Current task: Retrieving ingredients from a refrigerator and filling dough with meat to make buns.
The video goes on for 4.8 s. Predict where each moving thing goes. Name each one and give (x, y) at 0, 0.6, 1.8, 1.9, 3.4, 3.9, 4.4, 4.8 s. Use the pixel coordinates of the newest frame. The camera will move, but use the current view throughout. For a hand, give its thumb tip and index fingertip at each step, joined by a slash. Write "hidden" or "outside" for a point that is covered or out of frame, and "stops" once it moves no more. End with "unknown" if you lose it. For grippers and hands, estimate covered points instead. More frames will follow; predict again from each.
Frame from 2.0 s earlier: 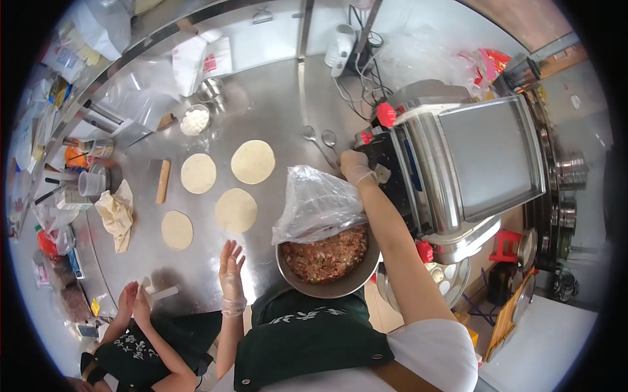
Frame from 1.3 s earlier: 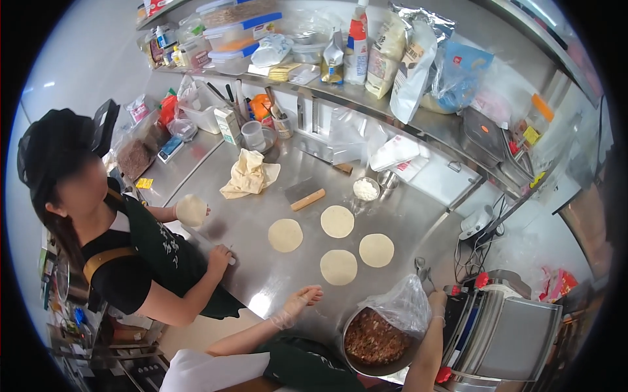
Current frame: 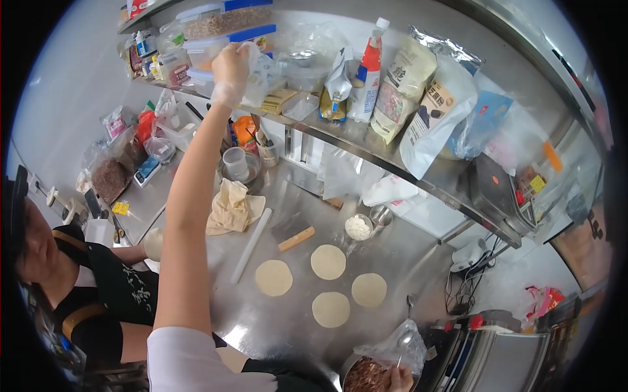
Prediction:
metal spoon: (401, 353) hidden hidden hidden (408, 314) (412, 335) (399, 352) (397, 354)
blue and white tissue pack: (257, 74) (290, 112) (349, 249) (349, 249) (267, 69) stops
white paper tissue: hidden (266, 99) (287, 235) (277, 230) (349, 206) (422, 327) (407, 332) (400, 329)
left hand: (246, 50)/(241, 52) (248, 90)/(258, 91) (271, 233)/(278, 214) (258, 231)/(266, 210) (334, 212)/(346, 202) (401, 324)/(414, 316) (404, 337)/(405, 326) (385, 313)/(393, 309)
right hand: (395, 370)/(392, 367) (349, 228)/(344, 225) (359, 263)/(356, 265) (363, 264)/(359, 266) (395, 347)/(392, 338) (402, 366)/(401, 356) (397, 371)/(396, 363) (396, 374)/(395, 366)

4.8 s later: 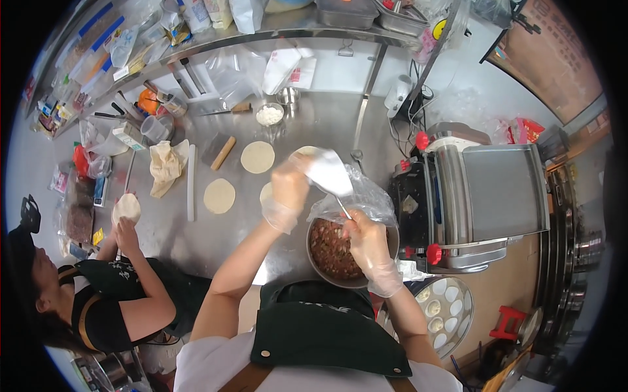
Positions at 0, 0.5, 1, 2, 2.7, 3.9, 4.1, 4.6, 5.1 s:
metal spoon: (339, 201) (326, 194) (310, 181) (307, 172) (344, 202) outside outside outside (482, 368)
white paper tissue: (328, 172) (286, 142) (311, 196) (315, 188) (340, 235) outside outside outside (485, 367)
left hand: (301, 162)/(307, 155) (275, 149)/(289, 138) (300, 189)/(308, 182) (320, 189)/(326, 197) (338, 241)/(336, 242) outside outside outside (488, 366)/(488, 365)
right hand: (352, 225)/(346, 216) (350, 225)/(340, 218) (348, 224)/(339, 214) (329, 211)/(323, 214) (348, 184)/(341, 185) outside outside outside (476, 377)/(472, 378)

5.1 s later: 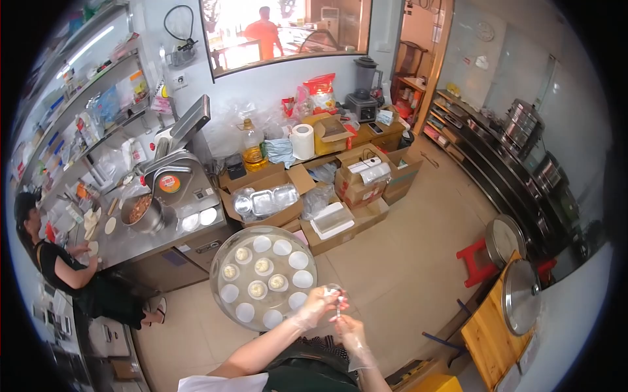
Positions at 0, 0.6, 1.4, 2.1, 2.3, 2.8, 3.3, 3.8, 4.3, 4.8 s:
metal spoon: (337, 302) (305, 305) (179, 286) (116, 264) (110, 255) (144, 267) (181, 277) (160, 231) (142, 214) (131, 210)
white paper tissue: (334, 297) hidden hidden (106, 263) (112, 256) hidden hidden hidden hidden hidden
clear plastic cover: (133, 191) (133, 191) (133, 191) (133, 191) (133, 191) (133, 191) (133, 191) (133, 191) (133, 191) (150, 194)
left hand: (339, 294)/(345, 295) (273, 312)/(278, 302) (171, 330)/(171, 326) (105, 264)/(110, 262) (106, 253)/(114, 249) (159, 269)/(163, 266) (181, 248)/(183, 237) (168, 255)/(175, 244) (123, 219)/(126, 211) (139, 200)/(146, 198)
right hand: (339, 319)/(331, 322) (327, 316)/(321, 316) (184, 338)/(183, 334) (134, 282)/(134, 287) (127, 272)/(125, 277) (163, 290)/(165, 293) (187, 297)/(185, 298) (166, 253)/(169, 247) (154, 223)/(154, 221) (145, 221)/(146, 216)

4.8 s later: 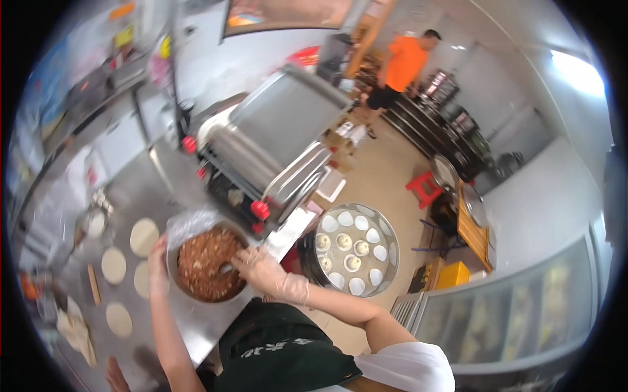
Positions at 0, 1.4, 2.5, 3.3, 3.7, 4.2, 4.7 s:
metal spoon: (229, 267) (199, 276) (199, 276) (199, 276) (239, 264) (231, 259) (233, 264)
round dough wrapper: (114, 266) (114, 266) (111, 260) (136, 281) (157, 299) (177, 321) (183, 309)
left hand: (166, 243)/(171, 233) (131, 303)/(134, 302) (119, 265)/(115, 260) (136, 276)/(140, 256) (144, 294)/(151, 268) (162, 321)/(165, 298) (174, 306)/(180, 289)
right hand: (247, 268)/(242, 259) (149, 277)/(150, 273) (125, 253)/(123, 256) (164, 258)/(161, 249) (268, 273)/(265, 259) (261, 256)/(252, 252) (261, 269)/(255, 266)

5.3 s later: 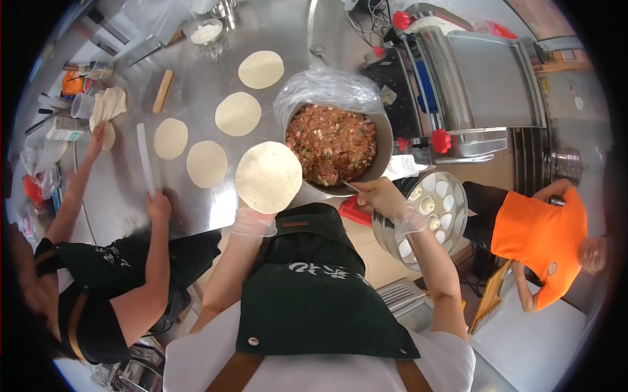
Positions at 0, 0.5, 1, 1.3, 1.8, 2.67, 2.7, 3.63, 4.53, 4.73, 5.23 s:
metal spoon: (344, 182) (361, 154) (341, 154) (344, 150) (354, 164) (329, 172) (328, 171) (325, 151) (344, 140) (344, 137) (314, 149)
round dough wrapper: (269, 177) (301, 149) (318, 148) (305, 148) (267, 150) (262, 145) (262, 146) (320, 138) (318, 141) (318, 141) (311, 139)
left hand: (247, 162)/(271, 150) (281, 134)/(306, 123) (306, 126)/(328, 118) (292, 127)/(313, 119) (245, 133)/(270, 116) (241, 132)/(259, 122) (240, 133)/(259, 122) (323, 123)/(334, 113) (312, 116)/(328, 118) (306, 116)/(322, 116) (305, 115)/(321, 118)
right hand: (363, 197)/(350, 185) (370, 199)/(369, 173) (365, 207)/(358, 176) (369, 201)/(364, 171) (365, 180)/(360, 166) (351, 190)/(337, 177) (353, 190)/(340, 177) (361, 195)/(350, 167) (367, 194)/(362, 164) (374, 190)/(364, 159) (356, 189)/(340, 165)

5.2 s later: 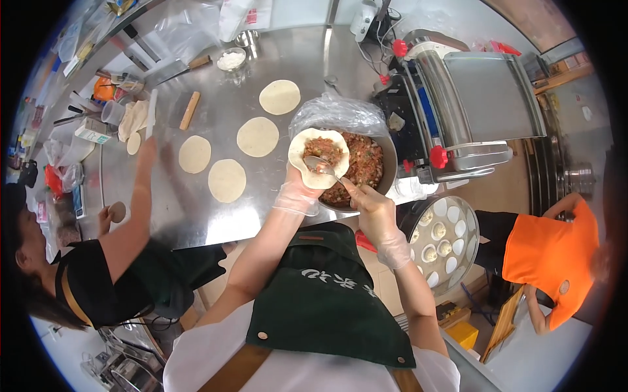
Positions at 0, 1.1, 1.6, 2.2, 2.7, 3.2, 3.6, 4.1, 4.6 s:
metal spoon: (323, 168) (367, 159) (388, 201) hidden hidden hidden hidden hidden hidden
round dough wrapper: (319, 158) (310, 160) (319, 172) (330, 181) (332, 192) (332, 194) (335, 196) stops
left hand: (315, 137)/(329, 139) (303, 136)/(316, 140) (303, 145)/(334, 137) (308, 159)/(339, 146) (308, 183)/(333, 158) (308, 178)/(339, 156) (304, 168)/(349, 158) (348, 203)/(348, 177) (349, 200)/(353, 179)
right hand: (360, 206)/(346, 183) (384, 202)/(376, 181) (347, 204)/(360, 187) (360, 202)/(366, 197) (363, 209)/(371, 205) (363, 214)/(368, 201) stops

